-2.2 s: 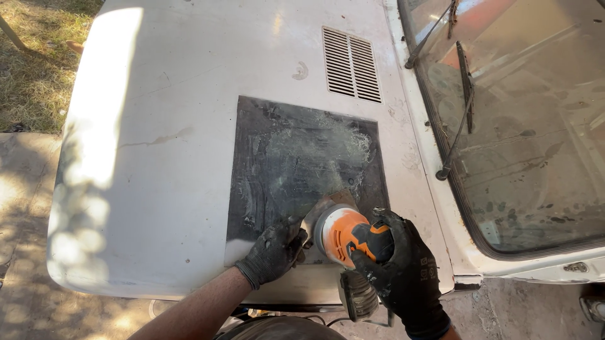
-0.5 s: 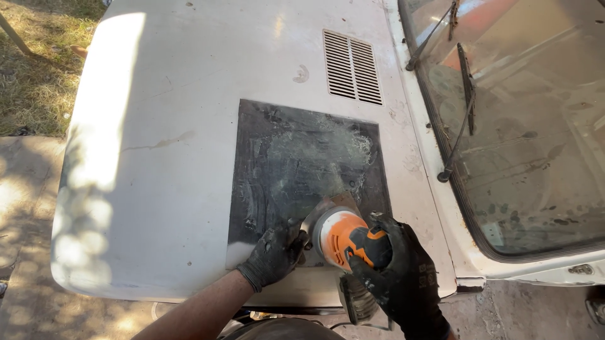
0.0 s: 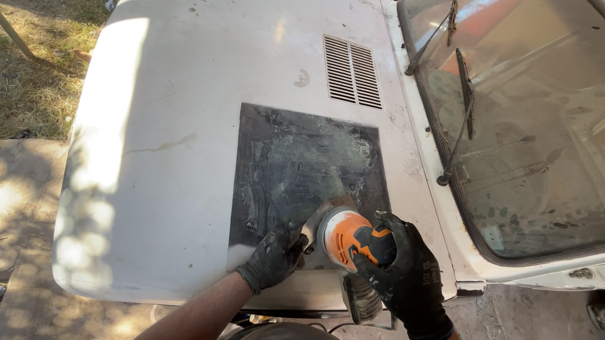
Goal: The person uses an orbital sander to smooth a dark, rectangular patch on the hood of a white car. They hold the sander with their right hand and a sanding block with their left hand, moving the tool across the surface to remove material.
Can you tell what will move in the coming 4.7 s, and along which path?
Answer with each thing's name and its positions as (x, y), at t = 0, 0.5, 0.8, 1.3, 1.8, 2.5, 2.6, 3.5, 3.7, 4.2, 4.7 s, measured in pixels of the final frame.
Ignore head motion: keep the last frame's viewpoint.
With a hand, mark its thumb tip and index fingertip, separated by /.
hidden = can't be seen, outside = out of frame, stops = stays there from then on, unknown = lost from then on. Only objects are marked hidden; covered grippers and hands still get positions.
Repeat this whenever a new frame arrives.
left hand: (307, 239)/(308, 242) (307, 241)/(311, 233) (306, 241)/(308, 223) (306, 242)/(307, 226) (307, 238)/(311, 236) (307, 238)/(304, 245) (307, 239)/(304, 243) (306, 242)/(309, 229) (306, 239)/(312, 232) (307, 239)/(313, 225) (306, 240)/(309, 237)

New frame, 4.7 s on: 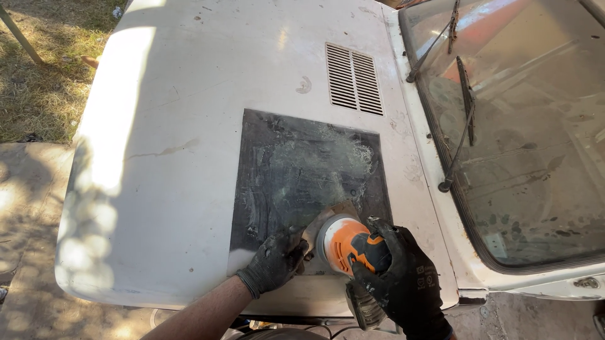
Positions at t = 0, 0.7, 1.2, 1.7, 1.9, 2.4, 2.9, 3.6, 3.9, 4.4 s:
left hand: (306, 245)/(310, 243) (309, 243)/(307, 251) (307, 244)/(306, 245) (307, 243)/(305, 251) (307, 242)/(304, 248) (307, 243)/(304, 250) (307, 243)/(310, 242) (307, 245)/(310, 246) (308, 245)/(314, 240) (308, 244)/(304, 254)
right hand: (357, 264)/(374, 223) (356, 260)/(371, 221) (357, 258)/(373, 218) (357, 258)/(372, 217) (357, 259)/(373, 218) (356, 258)/(371, 217) (360, 254)/(374, 213) (361, 254)/(377, 213) stops

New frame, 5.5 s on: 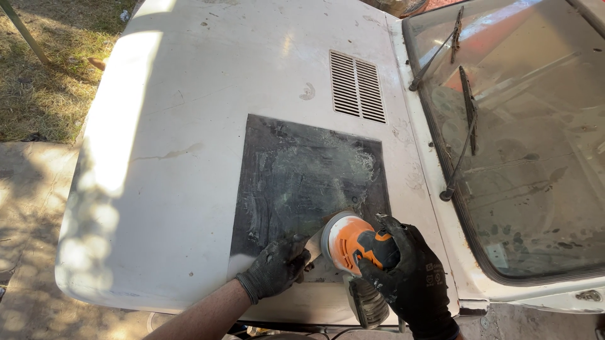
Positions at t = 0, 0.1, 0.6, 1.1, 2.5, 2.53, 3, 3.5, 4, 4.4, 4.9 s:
left hand: (309, 253)/(308, 259) (309, 253)/(304, 262) (309, 253)/(306, 260) (309, 254)/(309, 258) (309, 254)/(314, 245) (309, 254)/(314, 244) (309, 254)/(308, 258) (309, 255)/(307, 258) (305, 260)/(300, 269) (309, 255)/(309, 259) (309, 257)/(311, 258)

